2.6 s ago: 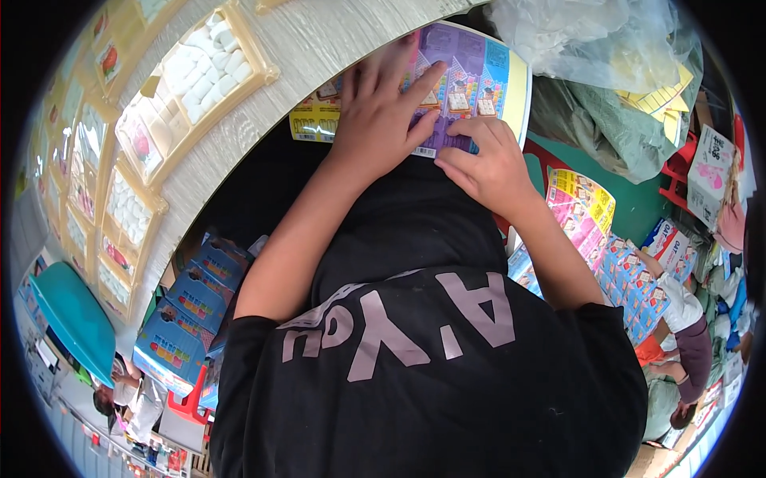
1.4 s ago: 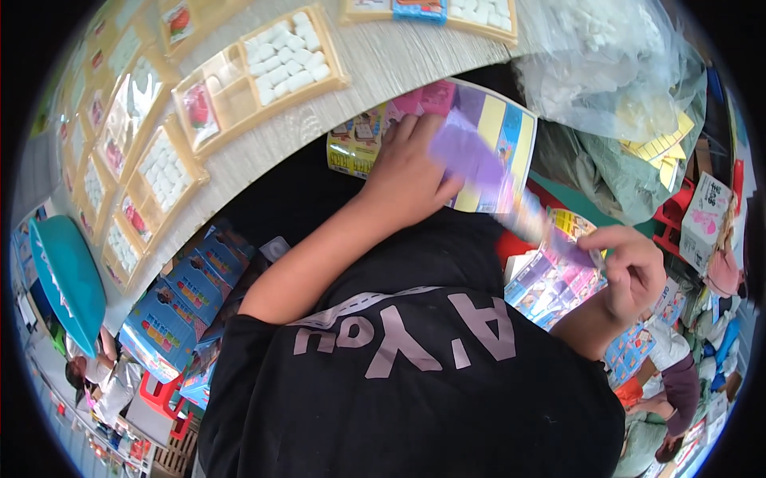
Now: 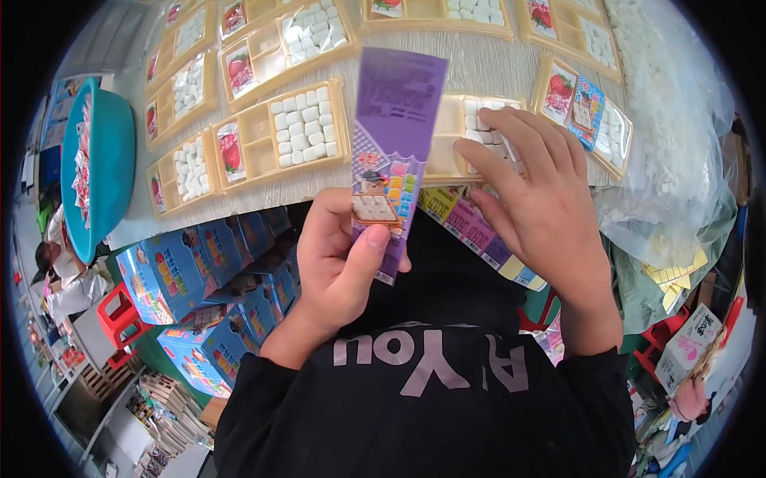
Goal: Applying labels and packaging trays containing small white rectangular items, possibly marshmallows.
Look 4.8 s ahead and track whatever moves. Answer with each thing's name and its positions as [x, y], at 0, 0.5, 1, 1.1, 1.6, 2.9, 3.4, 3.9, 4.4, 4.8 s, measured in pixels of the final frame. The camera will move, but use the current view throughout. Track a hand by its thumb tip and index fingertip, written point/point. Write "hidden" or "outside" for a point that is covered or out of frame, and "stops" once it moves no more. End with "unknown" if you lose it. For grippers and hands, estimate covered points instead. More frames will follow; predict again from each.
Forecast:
purple label strip: [390, 161] [480, 157] [454, 138] [447, 138] [440, 138] [441, 172] [442, 213] [487, 270] [482, 324] [481, 313]
beige marshmallow tray: [461, 137] [445, 137] [445, 137] [445, 137] [445, 137] [442, 172] [441, 216] [481, 287] [479, 319] [479, 307]
left hand: [377, 232]/[375, 201] [447, 244]/[445, 198] [441, 240]/[417, 165] [440, 241]/[421, 170] [439, 234]/[461, 205] [371, 242]/[417, 245] [418, 222]/[408, 183] [455, 299]/[437, 256] [458, 339]/[450, 289] [459, 325]/[445, 280]
right hand: [488, 189]/[470, 146] [518, 121]/[502, 40] [475, 69]/[469, 52] [470, 68]/[465, 55] [468, 74]/[461, 56] [442, 156]/[442, 99] [441, 213]/[438, 145] [502, 236]/[497, 201] [477, 310]/[467, 305] [474, 304]/[465, 298]

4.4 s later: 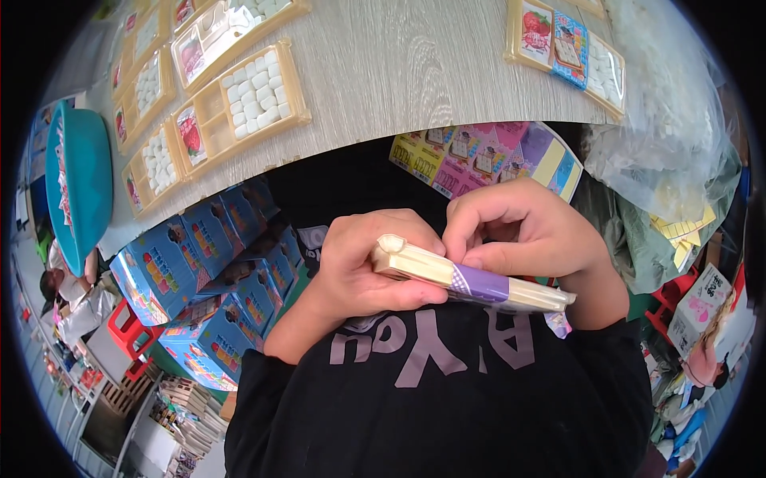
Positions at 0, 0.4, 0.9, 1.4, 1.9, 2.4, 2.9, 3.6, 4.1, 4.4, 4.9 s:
purple label strip: [476, 287] [478, 273] [477, 259] [463, 239] [418, 188] [437, 207] [451, 211] [586, 65] [578, 58] stops
pink label strip: hidden hidden hidden hidden hidden hidden hidden hidden [486, 167] [486, 167] [504, 155]
beige marshmallow tray: [473, 281] [472, 268] [473, 258] [472, 243] [443, 175] [464, 214] [471, 221] [574, 75] [570, 64] stops
sheet of colourful labels: [485, 161] [485, 161] [485, 161] [485, 161] [485, 161] [485, 161] [485, 161] [485, 161] [497, 183] [493, 170] [490, 164]
left hand: [450, 306]/[434, 248] [451, 290]/[429, 239] [451, 278]/[436, 232] [444, 260]/[416, 186] [393, 184]/[307, 106] [425, 202]/[390, 130] [435, 205]/[401, 138] [383, 209]/[282, 98] [422, 156]/[412, 131] [431, 137]/[422, 121] [429, 131]/[422, 121]
right hand: [468, 271]/[456, 265] [465, 264]/[454, 258] [467, 253]/[463, 244] [491, 215]/[476, 208] [441, 268]/[439, 226] [455, 242]/[457, 191] [566, 177]/[571, 164] [586, 124]/[597, 64] [525, 222]/[534, 204] [469, 216]/[478, 193] [472, 212]/[478, 193]

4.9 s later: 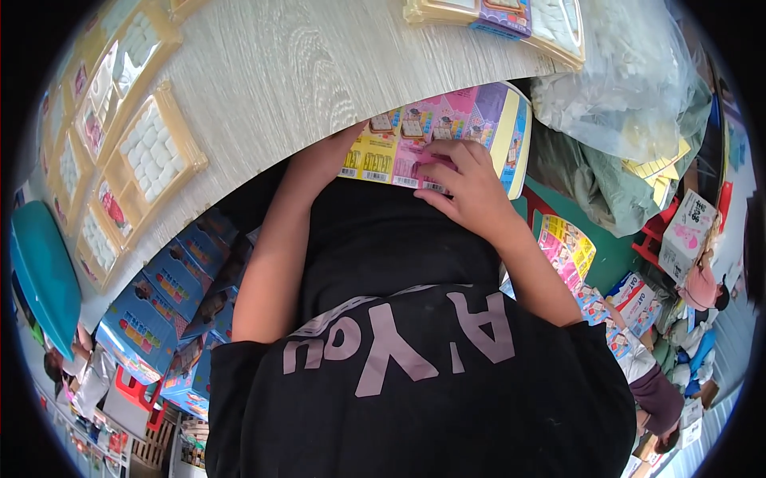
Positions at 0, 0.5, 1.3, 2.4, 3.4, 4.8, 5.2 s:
pink label strip: [440, 129] [445, 125] [530, 186] [477, 313] [162, 188] [174, 147] [168, 129]
beige marshmallow tray: [139, 167] [139, 167] [139, 167] [245, 106] [255, 105] stops
sheet of colourful labels: [433, 137] [436, 137] [436, 155] [449, 158] stops
left hand: [360, 117]/[352, 108] [365, 115]/[355, 107] [365, 164]/[339, 132] [266, 165]/[218, 92] [105, 116]/[85, 78] [164, 64]/[133, 29] [163, 61]/[138, 21]
right hand: [423, 194]/[425, 173] [437, 180]/[438, 171] [609, 240]/[608, 235] [648, 299]/[637, 242] [380, 214]/[349, 215] [357, 210]/[321, 206] [346, 183]/[326, 183]

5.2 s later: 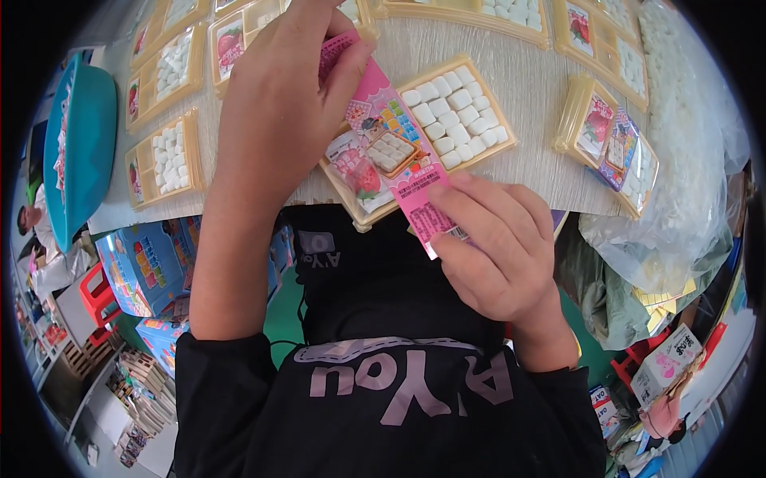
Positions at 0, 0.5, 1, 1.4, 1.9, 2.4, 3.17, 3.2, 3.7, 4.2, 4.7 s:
pink label strip: [390, 143] [396, 149] [387, 150] [390, 155] [383, 177] [382, 169] [458, 301] [456, 311] [447, 326] [398, 306] [363, 244]
beige marshmallow tray: [419, 140] [419, 140] [414, 158] [409, 158] [395, 186] [394, 182] [467, 327] [471, 336] [465, 335] [435, 309] [413, 221]
left hand: [362, 52]/outside [365, 60]/outside [296, 92]/[295, 59] [344, 193]/[358, 167] [338, 203]/[350, 181] [333, 184]/[286, 105] [448, 309]/[425, 237] [451, 320]/[421, 251] [442, 318]/[413, 278] [398, 326]/[324, 256] [311, 241]/[285, 203]
right hand: [450, 243]/[447, 242] [456, 234]/[458, 231] [436, 263]/[432, 242] [455, 214]/[453, 158] [434, 231]/[428, 179] [435, 255]/[444, 196] [511, 250]/[524, 196] [497, 262]/[509, 213] [458, 327]/[439, 298] [422, 318]/[391, 293] [407, 326]/[404, 290]

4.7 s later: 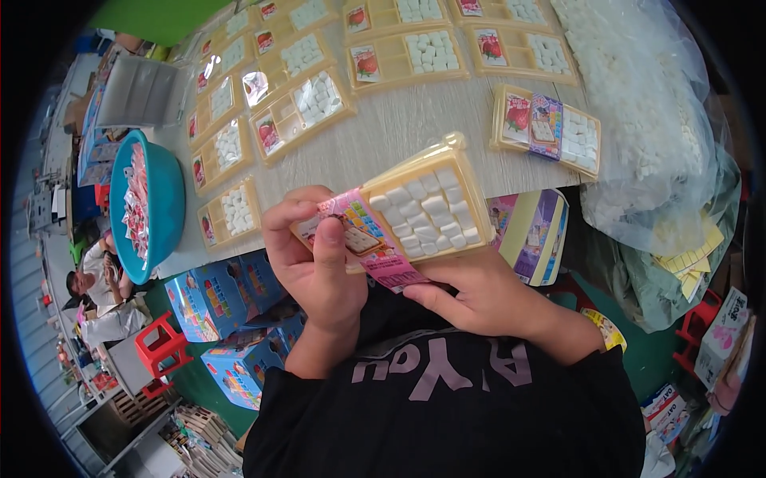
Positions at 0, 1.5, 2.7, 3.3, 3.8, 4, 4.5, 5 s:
pink label strip: [365, 237] [543, 164] [554, 125] stops
yellow label strip: hidden hidden [466, 219] [472, 216] [470, 212] [471, 213] [469, 214] [487, 224]
beige marshmallow tray: [395, 217] [545, 165] [556, 126] stops
sheet of colourful labels: [515, 233] [515, 233] [504, 225] [503, 226] [505, 226] [505, 227] stops
left hand: [326, 224]/[311, 208] [433, 216]/[416, 159] [445, 215]/[450, 212] [452, 214]/[459, 208] [447, 214]/[453, 204] stops
right hand: [410, 299]/[405, 273] [557, 213]/[562, 163] [464, 264]/[466, 243] [459, 265]/[463, 248] [455, 261]/[457, 249] [454, 260]/[457, 250] [456, 259]/[457, 251] [512, 229]/[515, 225]

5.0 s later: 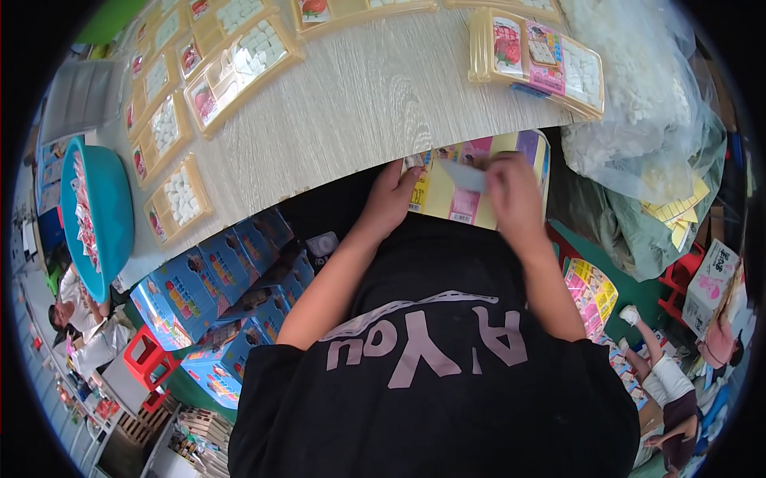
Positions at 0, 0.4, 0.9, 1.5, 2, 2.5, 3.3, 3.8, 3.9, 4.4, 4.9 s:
yellow label strip: [464, 174] [496, 199] [536, 236] [520, 253] [490, 270] [356, 139] [320, 134] [318, 134] [316, 136] [318, 135] [324, 133]
beige marshmallow tray: [177, 201] [177, 201] [177, 201] [215, 192] [341, 115] [346, 119] stops
left hand: [419, 169]/[421, 156] [414, 166]/[417, 155] [351, 240]/[363, 231] [214, 224]/[201, 192] [334, 152]/[320, 103] [142, 230]/[238, 123] [254, 109]/[244, 126] [258, 109]/[249, 123] [257, 111]/[248, 125] [264, 112]/[252, 124] [272, 103]/[259, 118]
right hand: [493, 177]/[496, 174] [611, 190]/[609, 187] [604, 233]/[602, 231] [611, 243]/[610, 235] [609, 252]/[605, 233] [519, 230]/[526, 195] [413, 194]/[398, 182] [409, 199]/[396, 189] [408, 200]/[395, 191] [409, 199]/[394, 192] [411, 201]/[398, 198]

